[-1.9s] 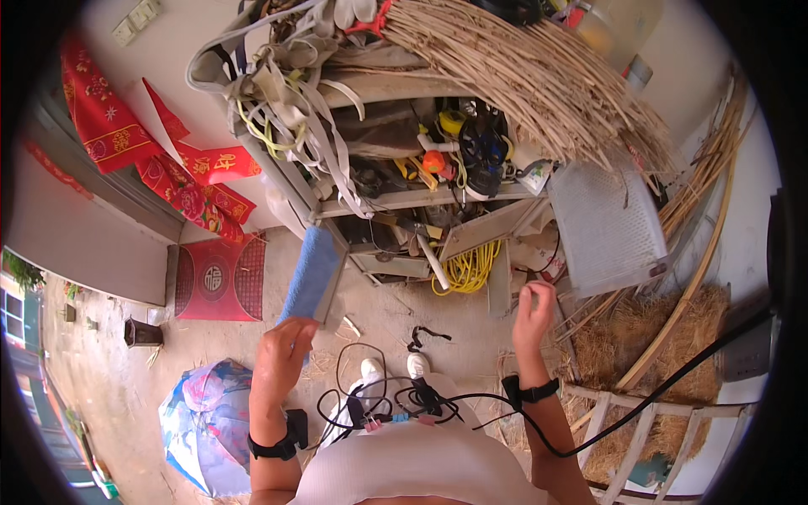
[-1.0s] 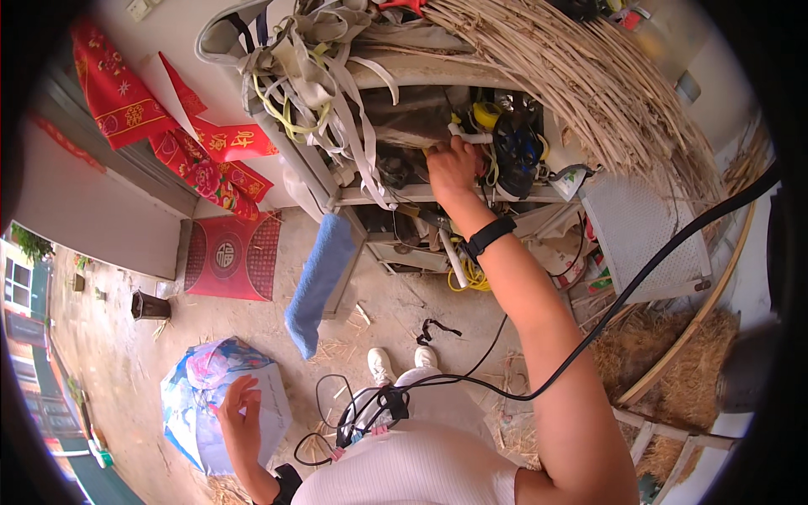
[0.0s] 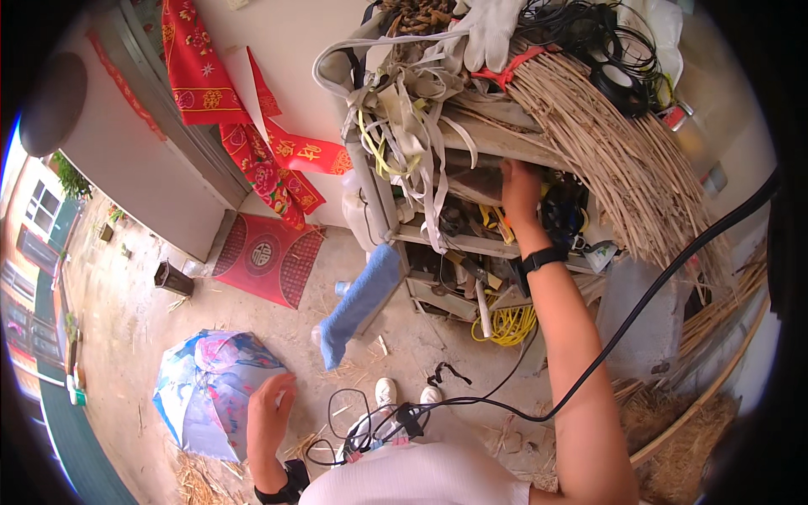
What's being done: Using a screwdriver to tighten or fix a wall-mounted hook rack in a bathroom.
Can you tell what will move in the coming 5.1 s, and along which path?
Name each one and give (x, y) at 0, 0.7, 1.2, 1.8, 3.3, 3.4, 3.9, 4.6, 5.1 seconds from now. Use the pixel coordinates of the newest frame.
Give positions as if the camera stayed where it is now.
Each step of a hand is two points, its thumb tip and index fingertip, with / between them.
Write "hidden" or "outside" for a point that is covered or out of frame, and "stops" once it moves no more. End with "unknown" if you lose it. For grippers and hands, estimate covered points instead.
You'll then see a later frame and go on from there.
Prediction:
yellow and green screwdriver: hidden (289, 377) (181, 366) (159, 253) (290, 94) (298, 82) (342, 71) (429, 48) (484, 49)
left hand: (290, 394)/(290, 379) (266, 398)/(263, 369) (151, 373)/(159, 367) (140, 264)/(145, 258) (230, 71)/(225, 76) (244, 61)/(239, 66) (308, 35)/(306, 33) (411, 14)/(411, 12) (475, 12)/(476, 14)
right hand: (505, 164)/(506, 161) (301, 376)/(296, 368) (194, 349)/(210, 362) (168, 251)/(171, 252) (293, 91)/(291, 97) (300, 80)/(299, 85) (343, 70)/(343, 75) (430, 46)/(434, 51) (482, 48)/(483, 52)

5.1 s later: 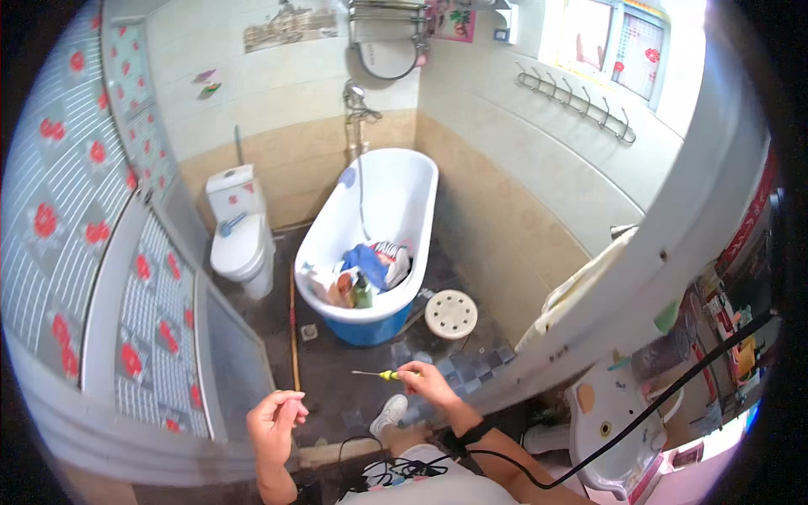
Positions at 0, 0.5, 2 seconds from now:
yellow and green screwdriver: (386, 375) (422, 251) (623, 153)
left hand: (292, 400)/(300, 397) (320, 245)/(326, 250) (516, 166)/(519, 171)
right hand: (400, 373)/(399, 373) (432, 253)/(430, 256) (622, 158)/(628, 160)

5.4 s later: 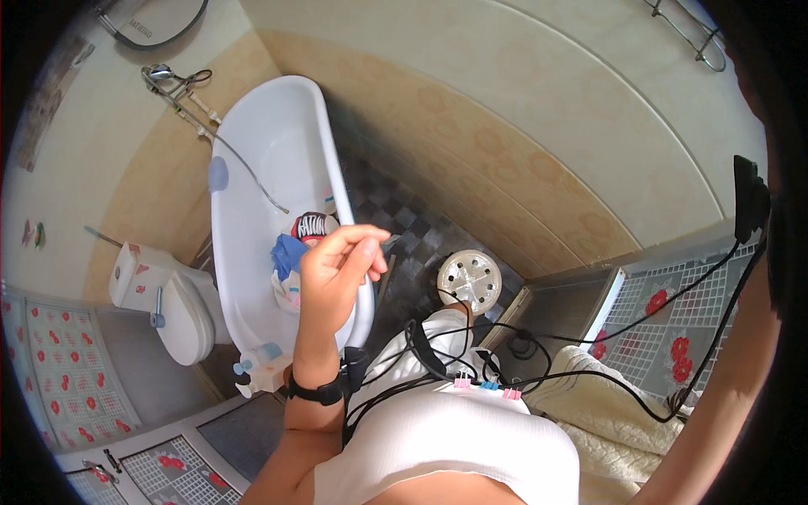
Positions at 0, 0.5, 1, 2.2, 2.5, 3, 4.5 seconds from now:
left hand: (371, 240)/(382, 235) (449, 180)/(461, 180) (559, 97)/(564, 110) (715, 63)/(725, 89) (713, 60)/(725, 89) unknown

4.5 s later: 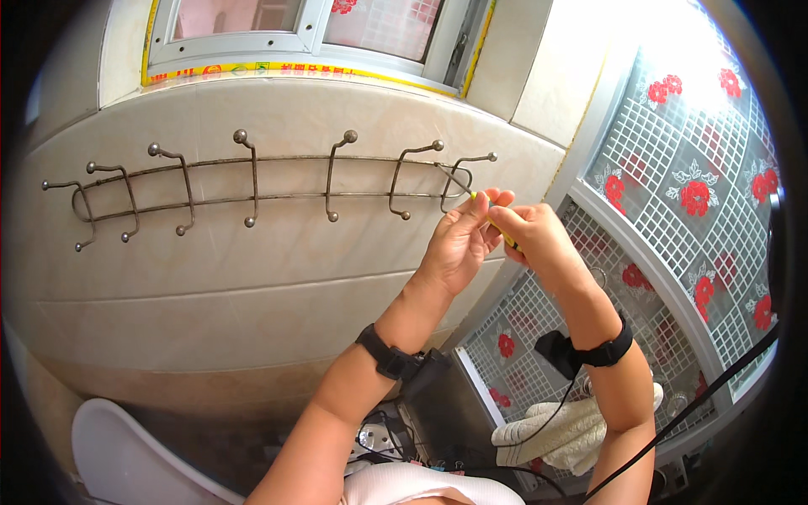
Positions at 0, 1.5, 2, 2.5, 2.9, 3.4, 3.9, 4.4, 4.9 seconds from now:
yellow and green screwdriver: (482, 205) (488, 201) (487, 213) (488, 210) (483, 192) (485, 200) (482, 251) (235, 354) (77, 248)
left hand: (476, 195)/(494, 197) (471, 187)/(492, 203) (467, 191)/(495, 194) (471, 193)/(499, 194) (479, 187)/(494, 201) (480, 204)/(498, 209) (487, 267)/(499, 265) (268, 372)/(243, 343) (79, 276)/(63, 257)
right hand: (495, 205)/(491, 236) (498, 214)/(496, 240) (502, 214)/(487, 244) (498, 226)/(497, 251) (505, 221)/(515, 205) (510, 233)/(513, 215) (494, 301)/(494, 272) (360, 399)/(347, 376) (379, 341)/(376, 345)

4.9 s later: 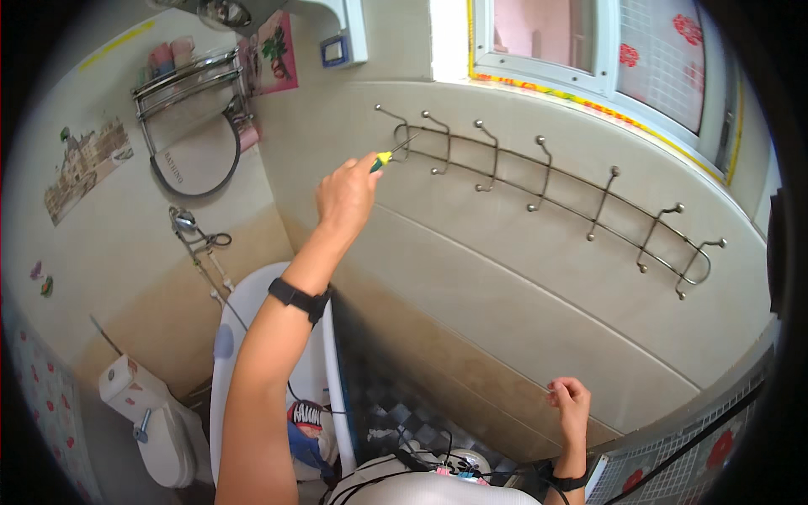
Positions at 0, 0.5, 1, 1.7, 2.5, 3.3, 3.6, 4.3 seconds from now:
yellow and green screwdriver: (384, 158) (385, 149) (386, 143) (386, 144) (380, 131) (386, 140) stops
left hand: (377, 175)/(369, 157) (378, 165)/(374, 152) (372, 154)/(372, 148) (372, 158)/(376, 141) (359, 137)/(372, 124) (370, 148)/(382, 134) (372, 142)/(379, 132) (377, 153)/(378, 137)
right hand: (558, 383)/(553, 384) (559, 391)/(554, 394) (553, 399)/(548, 401) (550, 403)/(545, 406) (536, 393)/(532, 396) (533, 388)/(530, 391) (528, 382)/(525, 386) (533, 394)/(530, 397)

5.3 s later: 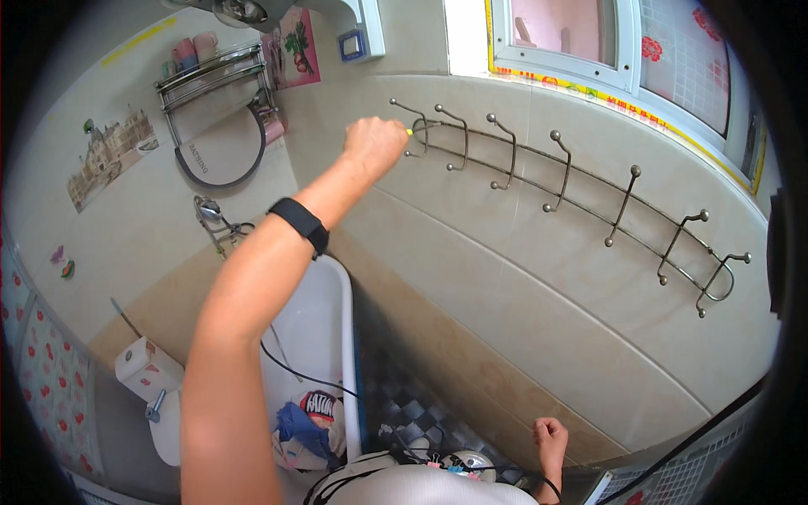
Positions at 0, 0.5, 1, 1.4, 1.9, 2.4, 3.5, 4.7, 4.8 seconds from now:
yellow and green screwdriver: (408, 133) (394, 144) (402, 136) (406, 137) (411, 135) (411, 127) (401, 139) stops
left hand: (391, 135)/(384, 137) (402, 153)/(377, 154) (410, 146)/(386, 155) (410, 150)/(386, 148) (403, 149)/(397, 136) (406, 140)/(397, 129) (395, 151)/(391, 139) (408, 142)/(396, 141) (408, 142)/(395, 137)
right hand: (540, 422)/(536, 426) (536, 403)/(531, 407) (532, 421)/(529, 424) (532, 419)/(528, 423) (532, 425)/(529, 428) (528, 402)/(525, 405) (526, 410)/(524, 415) stops

